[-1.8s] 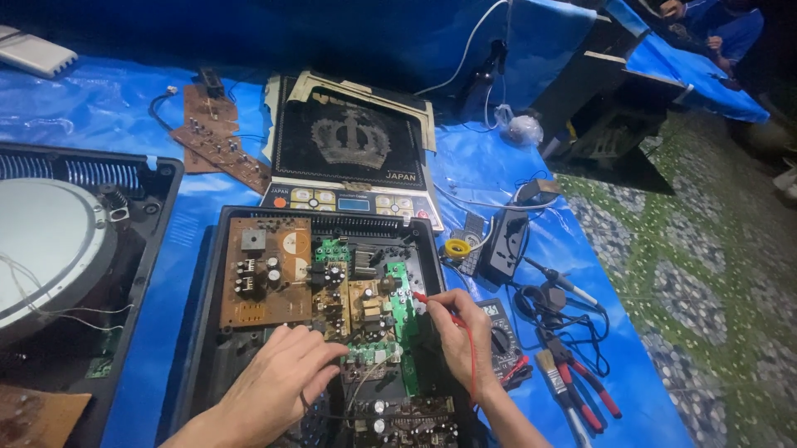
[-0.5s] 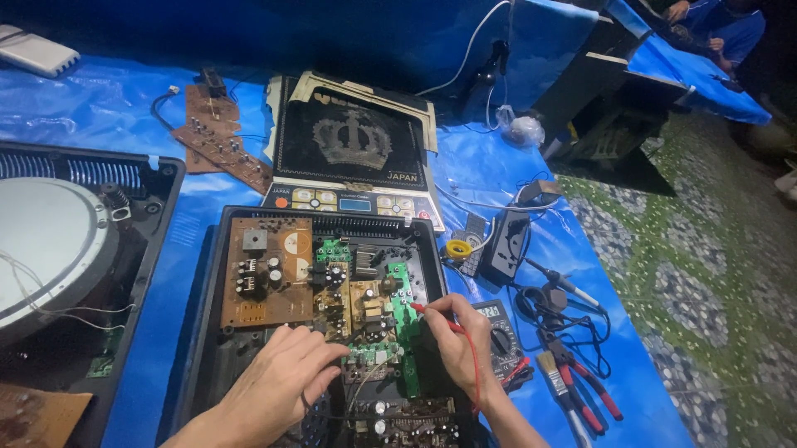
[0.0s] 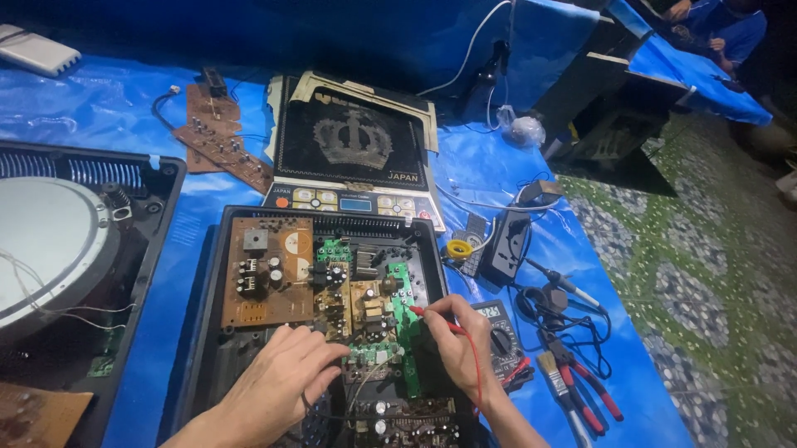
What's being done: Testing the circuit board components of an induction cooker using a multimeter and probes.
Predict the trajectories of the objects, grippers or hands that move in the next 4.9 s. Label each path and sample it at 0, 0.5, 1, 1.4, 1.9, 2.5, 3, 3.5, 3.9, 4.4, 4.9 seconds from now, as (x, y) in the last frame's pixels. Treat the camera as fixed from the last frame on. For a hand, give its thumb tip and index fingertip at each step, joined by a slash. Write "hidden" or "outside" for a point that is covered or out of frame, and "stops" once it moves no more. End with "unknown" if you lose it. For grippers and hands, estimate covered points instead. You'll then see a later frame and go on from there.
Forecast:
red multimeter probe: (436, 320) (429, 340) (421, 346) (419, 345) (420, 345) (438, 327) (437, 323) stops
black multimeter probe: (315, 378) (316, 377) (318, 379) (317, 380) (317, 379) (360, 358) (379, 342) stops
left hand: (339, 373)/(348, 353) (338, 371)/(347, 354) (342, 370)/(351, 357) (344, 373)/(351, 360) (343, 372)/(350, 363) (384, 352)/(386, 341) (395, 332)/(399, 323) (390, 333)/(394, 326) (389, 331)/(393, 325) (389, 332)/(393, 325) (390, 326)/(393, 320)
right hand: (429, 311)/(424, 320) (420, 332)/(423, 342) (411, 338)/(413, 347) (410, 338)/(413, 347) (408, 335)/(409, 345) (430, 319)/(428, 324) stops

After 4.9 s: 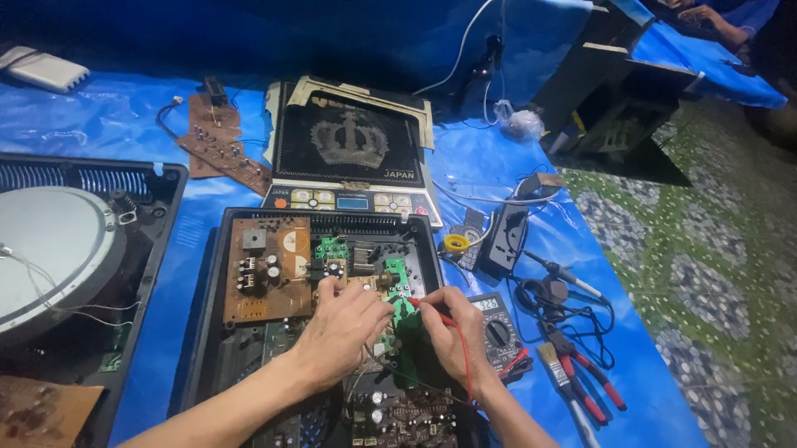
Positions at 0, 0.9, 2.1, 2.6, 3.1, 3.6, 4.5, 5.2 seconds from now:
black multimeter probe: (371, 335) (372, 334) (374, 335) (375, 334) (374, 335) (375, 334) (364, 321) (371, 313)

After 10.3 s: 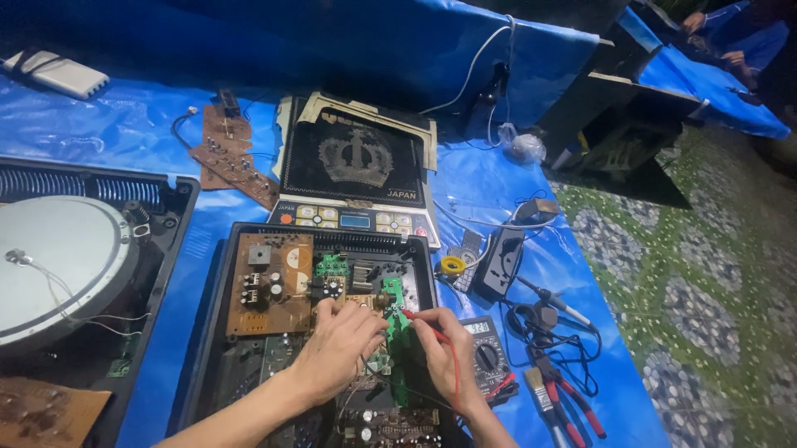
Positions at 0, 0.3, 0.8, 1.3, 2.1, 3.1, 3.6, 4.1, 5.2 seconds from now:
red multimeter probe: (425, 325) (424, 328) (424, 325) (429, 323) (429, 325) (435, 343) (427, 331) (427, 330) (425, 324)
right hand: (416, 321)/(409, 321) (416, 322)/(410, 327) (418, 321)/(411, 322) (425, 320)/(418, 322) (424, 320)/(417, 325) (424, 331)/(420, 342) (420, 323)/(416, 330) (421, 322)/(415, 330) (415, 322)/(409, 320)

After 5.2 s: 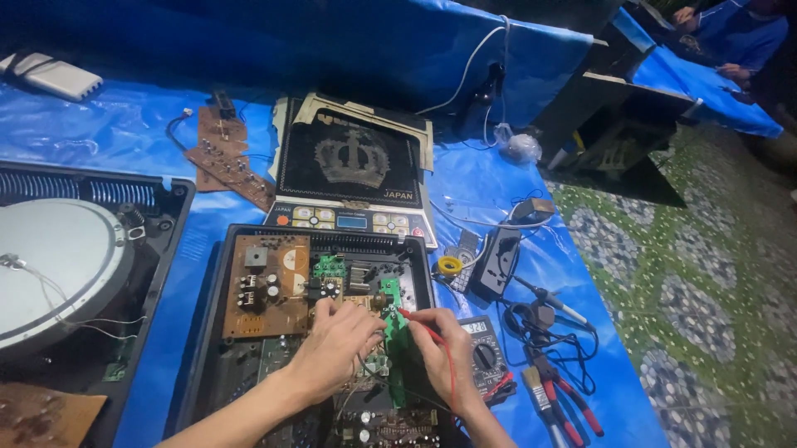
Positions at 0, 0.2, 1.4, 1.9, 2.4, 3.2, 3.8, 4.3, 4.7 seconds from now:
right hand: (413, 323)/(406, 321) (411, 324)/(408, 323) (415, 324)/(408, 324) (418, 327)/(414, 334) (417, 326)/(412, 332) (418, 325)/(413, 332) (422, 322)/(415, 324) (420, 327)/(417, 335) (415, 327)/(410, 333)

